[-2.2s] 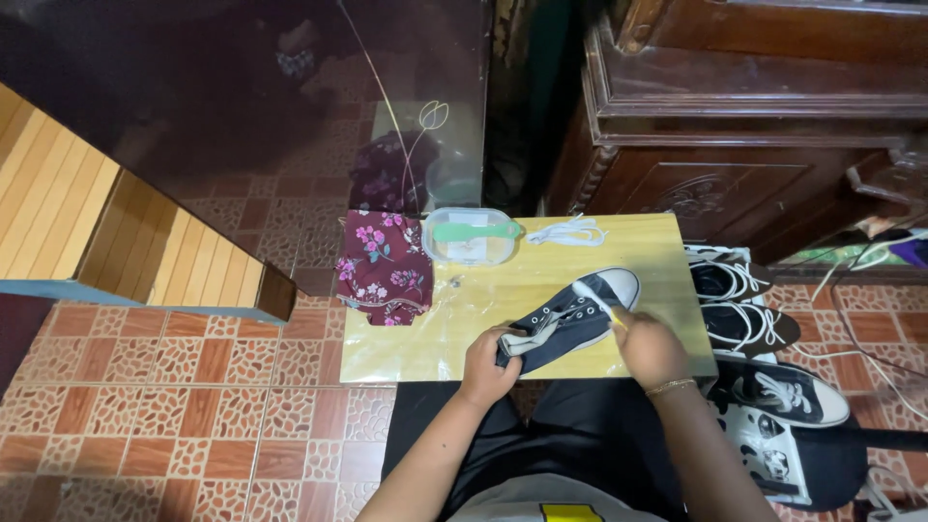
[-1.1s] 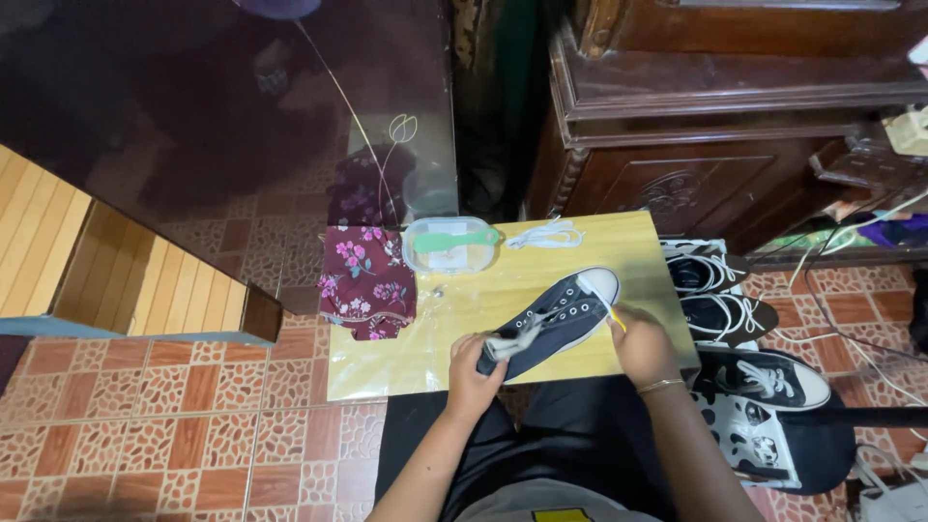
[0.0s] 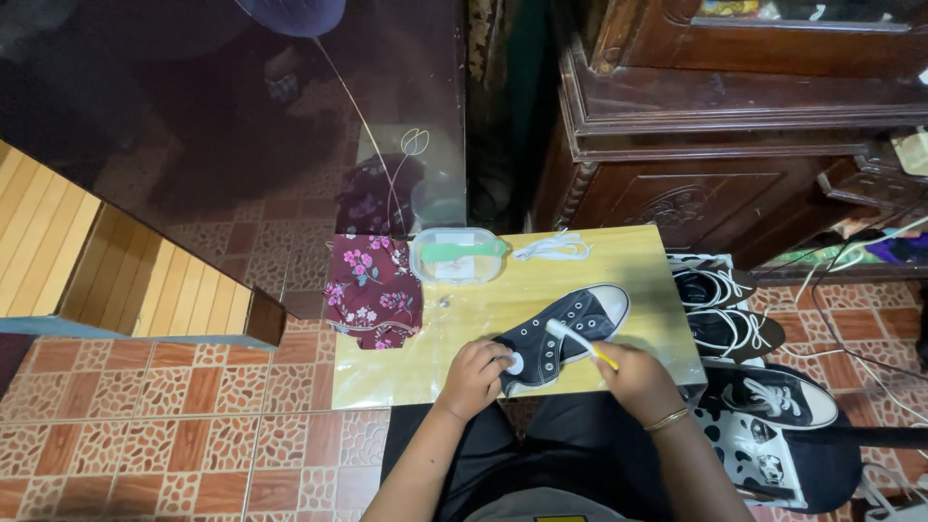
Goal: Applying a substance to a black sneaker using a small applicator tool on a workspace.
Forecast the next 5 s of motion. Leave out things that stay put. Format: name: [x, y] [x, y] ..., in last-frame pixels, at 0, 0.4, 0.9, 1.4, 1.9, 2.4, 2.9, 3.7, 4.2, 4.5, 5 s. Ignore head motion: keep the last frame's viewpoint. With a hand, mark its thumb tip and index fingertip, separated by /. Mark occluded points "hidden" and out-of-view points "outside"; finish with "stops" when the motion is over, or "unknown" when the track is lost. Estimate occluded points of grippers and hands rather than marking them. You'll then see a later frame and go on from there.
yellow and white toothbrush: [584, 344] [631, 330] [620, 326] [615, 326] [618, 322] [611, 324] [601, 328] [600, 324] [617, 333] [623, 335] [606, 340]
left hand: [501, 364]/[513, 360] [505, 356]/[514, 348] [520, 367]/[515, 348] [518, 365]/[516, 348] [517, 357]/[516, 342] [508, 357]/[508, 343] [509, 353]/[496, 330] [508, 341]/[496, 324] [505, 355]/[498, 337] stops
right hand: [598, 363]/[591, 347] [635, 352]/[637, 334] [623, 344]/[629, 333] [622, 345]/[628, 329] [624, 340]/[632, 330] [617, 345]/[623, 332] [606, 348]/[614, 334] [610, 349]/[614, 331] [623, 358]/[617, 317] [629, 358]/[620, 319] [615, 368]/[602, 331]

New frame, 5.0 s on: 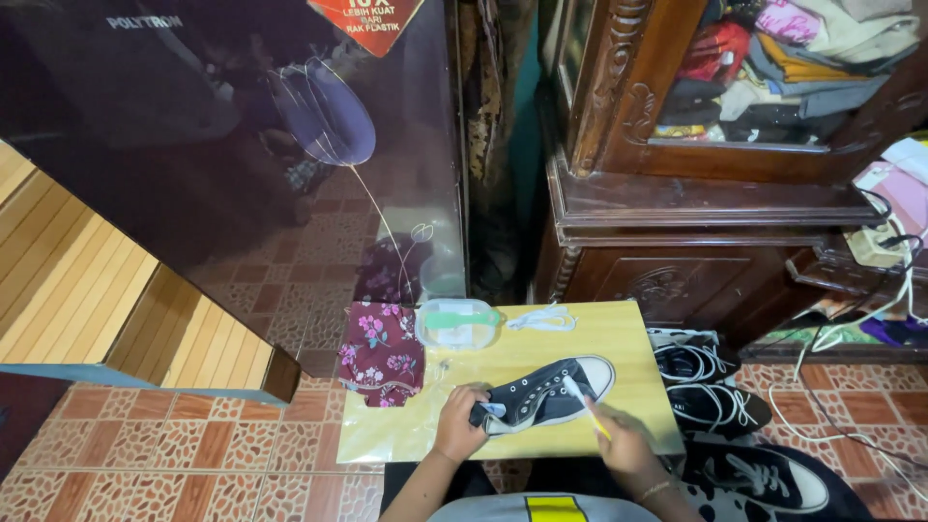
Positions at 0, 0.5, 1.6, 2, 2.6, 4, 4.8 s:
yellow and white toothbrush: [590, 407] [609, 407] [618, 399] [616, 397] [624, 380] [494, 328] [549, 406]
left hand: [494, 419]/[488, 401] [491, 416]/[488, 400] [493, 416]/[487, 400] [493, 417]/[488, 398] [455, 413]/[457, 398] [491, 400]/[478, 390] [474, 402]/[471, 382]
right hand: [600, 436]/[586, 399] [617, 435]/[606, 400] [626, 419]/[616, 382] [620, 415]/[610, 381] [630, 406]/[627, 368] [524, 332]/[516, 326] [583, 436]/[578, 427]

